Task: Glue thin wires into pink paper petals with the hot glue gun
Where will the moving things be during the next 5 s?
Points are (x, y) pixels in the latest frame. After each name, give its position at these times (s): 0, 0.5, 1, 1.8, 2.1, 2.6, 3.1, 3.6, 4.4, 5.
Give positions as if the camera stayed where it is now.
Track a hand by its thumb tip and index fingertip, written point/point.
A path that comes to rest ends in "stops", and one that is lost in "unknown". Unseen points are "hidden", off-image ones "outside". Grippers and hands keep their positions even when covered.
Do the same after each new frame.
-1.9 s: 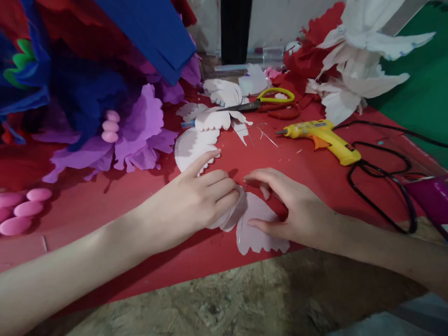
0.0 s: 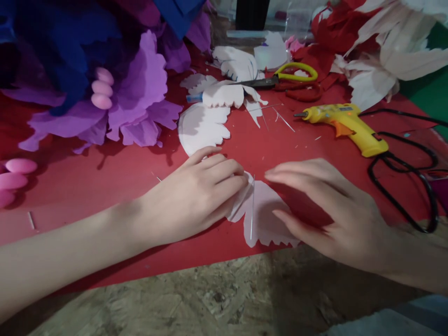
pale pink scalloped paper petal: (260, 213) (259, 199) (260, 195) stops
thin silver wire: (252, 211) (257, 190) (260, 189) (258, 186) (257, 186) (256, 186) (255, 188) (253, 192) stops
left hand: (240, 188)/(241, 190) (247, 193)/(248, 177) (259, 174)/(261, 171) (248, 168)/(250, 175) (243, 171)/(250, 174) (256, 201)/(263, 158) (252, 215)/(262, 158) (253, 216)/(263, 159) (255, 211)/(256, 176) (254, 217)/(255, 172)
right hand: (279, 209)/(264, 184) (286, 201)/(263, 193) (284, 197)/(262, 188) (285, 196)/(262, 187) (286, 197)/(264, 187) (287, 198)/(264, 191) (285, 199)/(264, 191) (286, 197)/(264, 190) (296, 202)/(277, 205) (349, 131)/(352, 133)

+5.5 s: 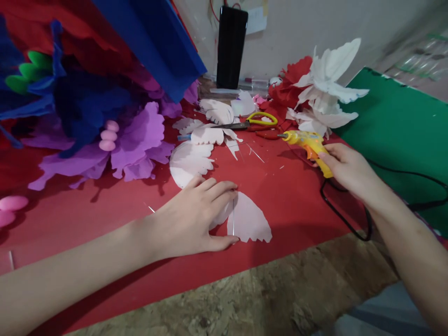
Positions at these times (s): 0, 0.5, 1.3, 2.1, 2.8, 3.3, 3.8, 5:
yellow hot glue gun: (310, 146) (310, 150) (286, 178) (288, 178) (292, 167) (290, 162) (295, 177) (285, 173)
left hand: (236, 237)/(235, 200) (236, 237)/(235, 200) (235, 238)/(232, 204) (236, 238)/(233, 204) (237, 239)/(240, 182) stops
right hand: (316, 156)/(317, 155) (295, 169)/(306, 161) (277, 195)/(291, 192) (280, 193)/(287, 187) (284, 185)/(298, 181) (282, 178)/(296, 176) (279, 202)/(304, 189) (273, 199)/(299, 186)

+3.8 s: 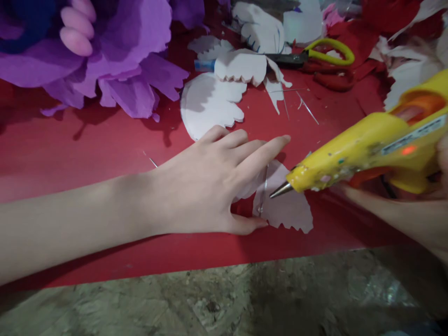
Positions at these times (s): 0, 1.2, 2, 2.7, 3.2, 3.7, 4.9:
yellow hot glue gun: (385, 147) (369, 139) (367, 138) (375, 138) (377, 132) (372, 131) (373, 149)
right hand: (339, 183)/(385, 170) (331, 177)/(382, 164) (323, 174)/(368, 158) (343, 172)/(371, 154) (324, 172)/(375, 156) (324, 169)/(371, 157) (332, 180)/(368, 164)

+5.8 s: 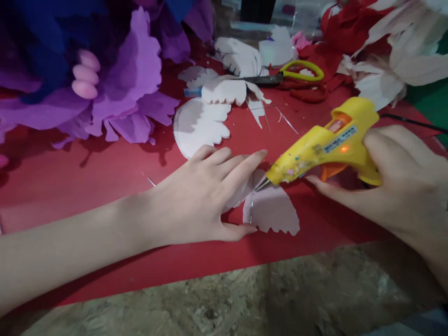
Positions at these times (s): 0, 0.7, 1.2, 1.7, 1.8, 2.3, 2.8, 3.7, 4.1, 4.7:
yellow hot glue gun: (333, 145) (356, 132) (405, 88) (410, 82) (407, 83) (407, 83) (380, 97) (410, 100) stops
pale pink scalloped paper petal: (263, 204) (263, 204) (263, 204) (263, 204) (258, 197) (265, 199) (264, 199) (268, 199) (266, 201) (265, 206)
left hand: (252, 226)/(260, 155) (260, 233)/(260, 155) (256, 143)/(240, 124) (227, 88)/(254, 146) (224, 95)/(262, 161) (257, 262)/(277, 185) (247, 255)/(267, 186) (252, 250)/(273, 196) (242, 278)/(276, 237) (298, 263)/(261, 179)
right hand: (309, 173)/(336, 151) (322, 167)/(342, 134) (354, 131)/(361, 132) (359, 121)/(364, 127) (357, 122)/(363, 126) (358, 121)/(366, 128) (340, 128)/(366, 127) (326, 172)/(305, 172) (309, 199)/(288, 198) (296, 217)/(271, 212)

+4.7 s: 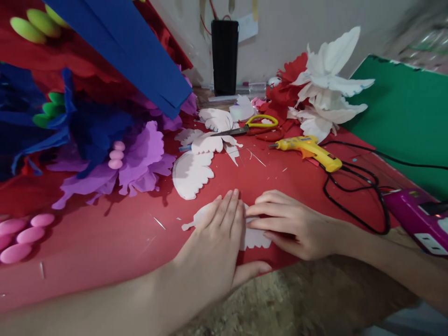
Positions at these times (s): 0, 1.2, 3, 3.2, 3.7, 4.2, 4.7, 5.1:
pale pink scalloped paper petal: (249, 230) (240, 228) (224, 230) stops
left hand: (271, 273)/(241, 207) (259, 251)/(241, 198) (218, 216)/(230, 205) (218, 218)/(230, 208) stops
right hand: (266, 235)/(249, 233) (239, 151)/(241, 152) unknown

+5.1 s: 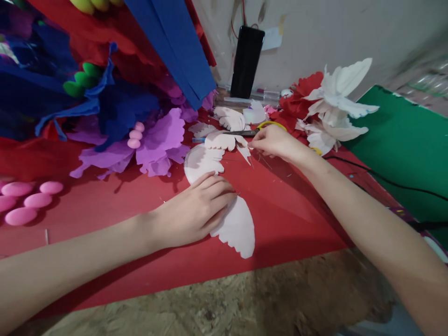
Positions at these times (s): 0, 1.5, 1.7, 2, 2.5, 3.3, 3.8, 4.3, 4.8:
long thin silver wire: hidden hidden hidden hidden hidden hidden hidden (281, 156) (268, 172)
yellow-handled scissors: (258, 131) hidden hidden hidden (248, 133) (250, 132) (250, 132) (261, 129) (261, 129)
left hand: (229, 207)/(238, 203) (252, 151)/(247, 159) (256, 153)/(249, 161) (259, 153)/(251, 163) (262, 157)/(255, 167) (265, 160)/(256, 168) (277, 190)/(271, 199) (252, 204)/(244, 207) (250, 205)/(245, 208)
right hand: (246, 148)/(252, 152) (251, 137)/(250, 137) (254, 134)/(247, 137) (253, 133)/(247, 136) (253, 135)/(245, 135) (252, 135)/(246, 134) (253, 135)/(245, 134) (248, 133)/(245, 145) (240, 174)/(240, 170)

